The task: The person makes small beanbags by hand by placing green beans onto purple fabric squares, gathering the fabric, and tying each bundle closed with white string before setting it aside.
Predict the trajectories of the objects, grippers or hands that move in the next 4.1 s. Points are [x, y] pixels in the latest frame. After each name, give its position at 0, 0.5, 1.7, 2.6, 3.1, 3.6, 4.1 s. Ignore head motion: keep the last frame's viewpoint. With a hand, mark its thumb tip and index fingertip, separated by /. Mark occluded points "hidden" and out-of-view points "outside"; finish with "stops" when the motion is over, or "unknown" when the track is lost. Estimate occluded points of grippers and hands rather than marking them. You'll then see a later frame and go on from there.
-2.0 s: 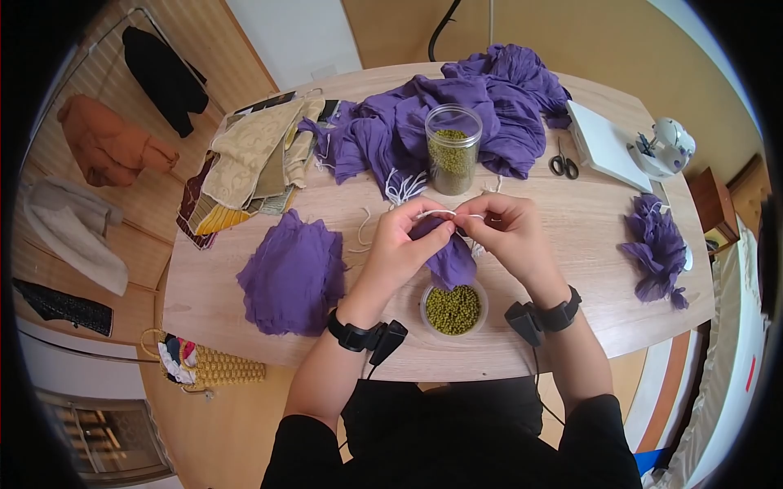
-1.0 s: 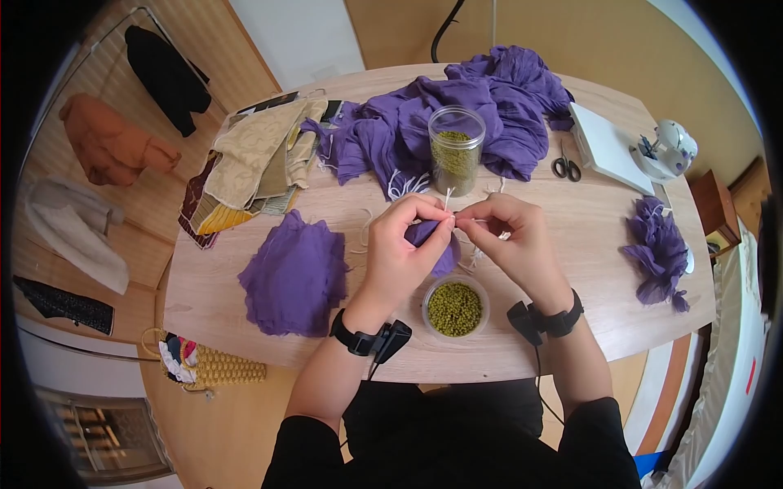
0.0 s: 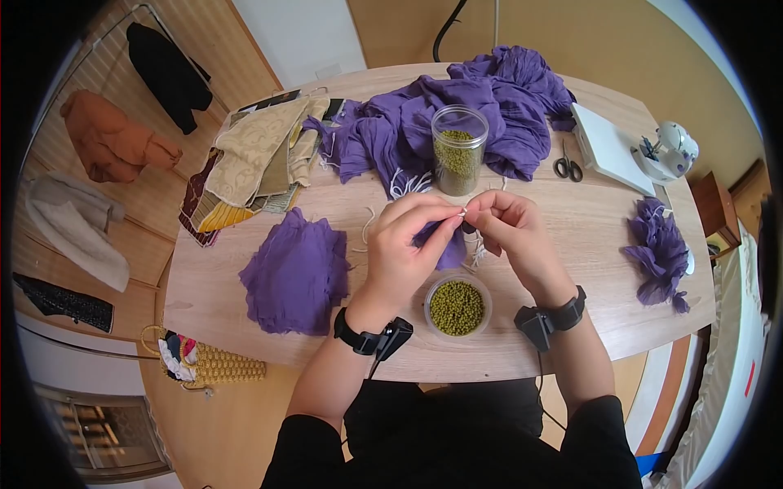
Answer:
purple fabric bundle tied with string: [448, 244] [459, 243] [582, 190] [638, 215] stops
purple fabric square: [296, 273] [296, 273] [296, 273] [296, 273] [297, 265] [302, 261] [335, 195]
left hand: [453, 223]/[453, 210] [451, 222]/[447, 222] [429, 200]/[436, 206] [363, 230]/[364, 229] [305, 330]/[298, 313] [302, 317]/[296, 310] [296, 216]/[293, 213]
right hand: [473, 217]/[467, 217] [475, 218]/[477, 211] [585, 216]/[578, 205] [522, 233]/[523, 227] [344, 309]/[337, 298] [344, 312]/[339, 296] [385, 287]/[382, 199]

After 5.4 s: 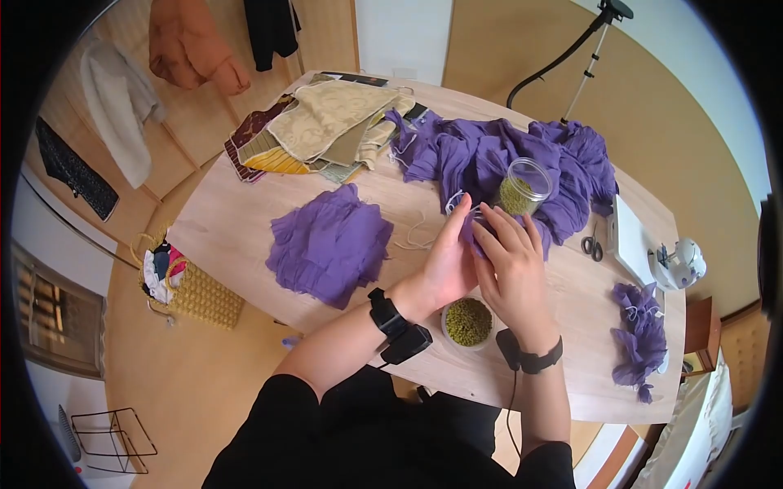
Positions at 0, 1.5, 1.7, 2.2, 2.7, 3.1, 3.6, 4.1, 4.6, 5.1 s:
purple fabric square: [482, 235] [475, 218] [476, 219] [478, 221] [480, 223] [481, 223] [482, 234] [481, 246] [482, 246] [484, 239]
left hand: [465, 198]/[512, 212] [446, 197]/[480, 192] unknown
right hand: [484, 254]/[479, 221] [481, 326]/[478, 321] [480, 326]/[478, 321] [474, 330]/[469, 323] [477, 329]/[476, 321] [473, 329]/[472, 324] [478, 306]/[473, 299] [487, 231]/[481, 224] [489, 229]/[481, 220] [481, 304]/[473, 294]

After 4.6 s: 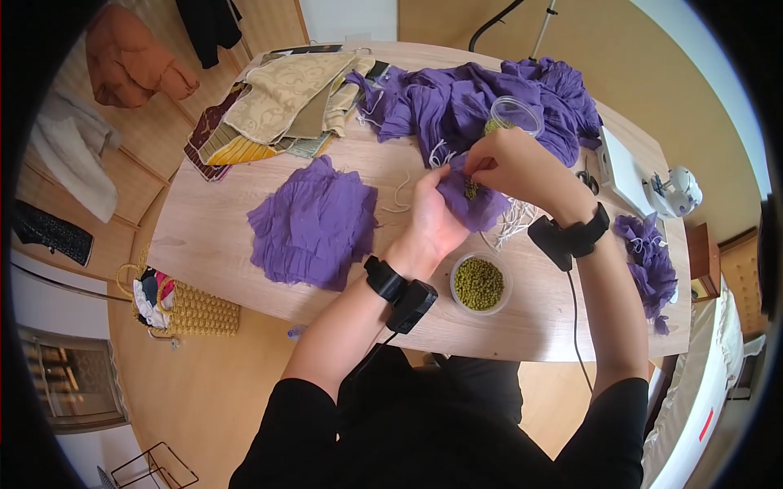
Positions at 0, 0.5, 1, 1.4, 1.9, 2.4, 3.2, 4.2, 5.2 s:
purple fabric square: [472, 196] [472, 189] [473, 190] [474, 193] [473, 203] [489, 203] [480, 216] [508, 198] [480, 188]
left hand: [451, 168]/[482, 158] [448, 166]/[482, 157] [449, 166]/[486, 158] [453, 168]/[488, 163] [457, 169]/[486, 166] [465, 168]/[500, 167] [468, 170]/[494, 184] [535, 234]/[527, 214] [513, 200]/[507, 223]
right hand: [483, 176]/[473, 168] [491, 259]/[480, 249] [485, 291]/[482, 286] [491, 222]/[484, 214] [490, 187]/[480, 178] [525, 208]/[514, 193] [504, 240]/[487, 213] [518, 220]/[515, 201] [538, 209]/[540, 165]

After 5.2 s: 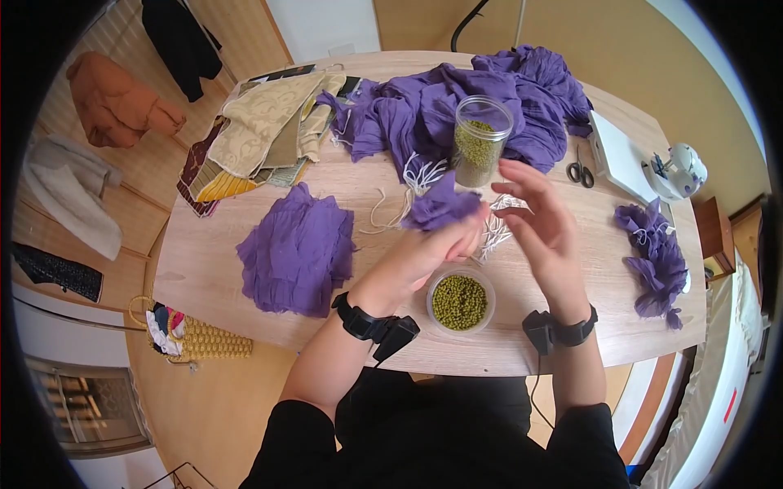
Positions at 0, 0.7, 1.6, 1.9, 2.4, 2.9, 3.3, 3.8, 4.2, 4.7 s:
purple fabric square: [442, 205] [483, 248] [532, 221] [522, 222] [516, 217] [437, 165] [457, 171] [478, 186] [483, 192] [452, 176]
left hand: [479, 214]/[477, 239] [490, 260]/[492, 262] [497, 235]/[482, 269] [489, 249]/[482, 272] [498, 239]/[479, 265] [440, 186]/[434, 210] [443, 182]/[447, 204] [470, 196]/[493, 216] [480, 205]/[499, 228] [456, 186]/[480, 194]
right hand: [509, 220]/[506, 170] [445, 309]/[450, 226] [513, 214]/[505, 220] [501, 219]/[496, 223] [537, 193]/[524, 194] [500, 228]/[509, 223] [511, 211]/[513, 212] [524, 207]/[516, 211] [519, 209]/[512, 212] [501, 221]/[496, 225]

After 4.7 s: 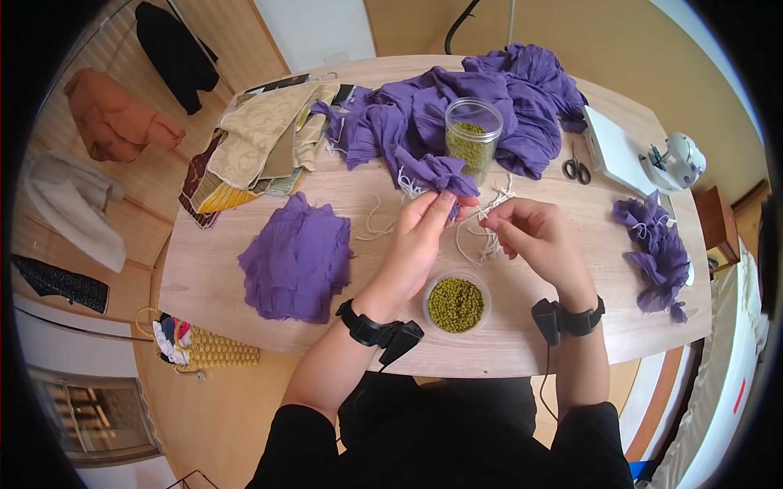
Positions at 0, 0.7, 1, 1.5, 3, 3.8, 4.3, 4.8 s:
purple fabric square: [442, 180] [461, 186] [449, 180] [477, 203] [453, 182] [493, 250] [506, 276] [441, 196]
white string: [477, 214] [488, 205] [478, 210] [467, 225] [468, 214] [487, 227] [491, 249] [466, 219]
left hand: [446, 190]/[471, 196] [467, 207]/[484, 223] [465, 205]/[477, 218] [471, 227]/[475, 217] [457, 207]/[464, 211] [481, 252]/[477, 249] [485, 281]/[495, 262] [457, 198]/[465, 218]
right hand: [493, 223]/[488, 227] [499, 207]/[490, 207] [494, 213]/[489, 215] [483, 237]/[474, 224] [483, 225]/[477, 214] [500, 226]/[497, 221] [505, 240]/[501, 240] [486, 234]/[485, 229]

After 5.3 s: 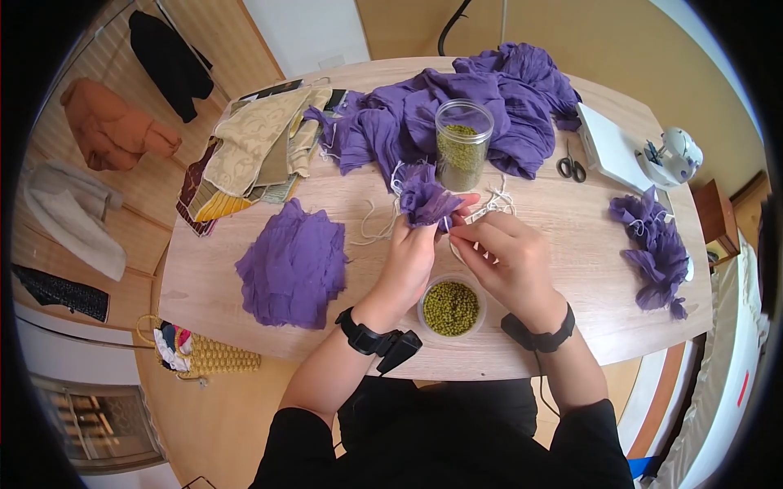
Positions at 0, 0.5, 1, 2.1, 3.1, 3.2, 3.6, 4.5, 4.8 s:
purple fabric square: [427, 198] [433, 211] [417, 203] [496, 193] [453, 243] [455, 249] [454, 255] [469, 252] [471, 254]
white string: [445, 224] [445, 241] [440, 232] [457, 205] [467, 223] [465, 220] [462, 220] [473, 213] [472, 219]
left hand: [438, 200]/[467, 196] [446, 208]/[468, 197] [436, 202]/[464, 195] [458, 213]/[461, 212] [467, 229]/[463, 219] [465, 225]/[462, 217] [467, 219]/[461, 214] [464, 219]/[463, 214] [462, 227]/[461, 218]
right hand: [464, 244]/[464, 234] [456, 236]/[453, 214] [456, 242]/[447, 221] [482, 217]/[478, 211] [484, 227]/[479, 235] [484, 220]/[479, 226] [476, 230]/[467, 231] [481, 216]/[474, 215] [482, 220]/[475, 222]

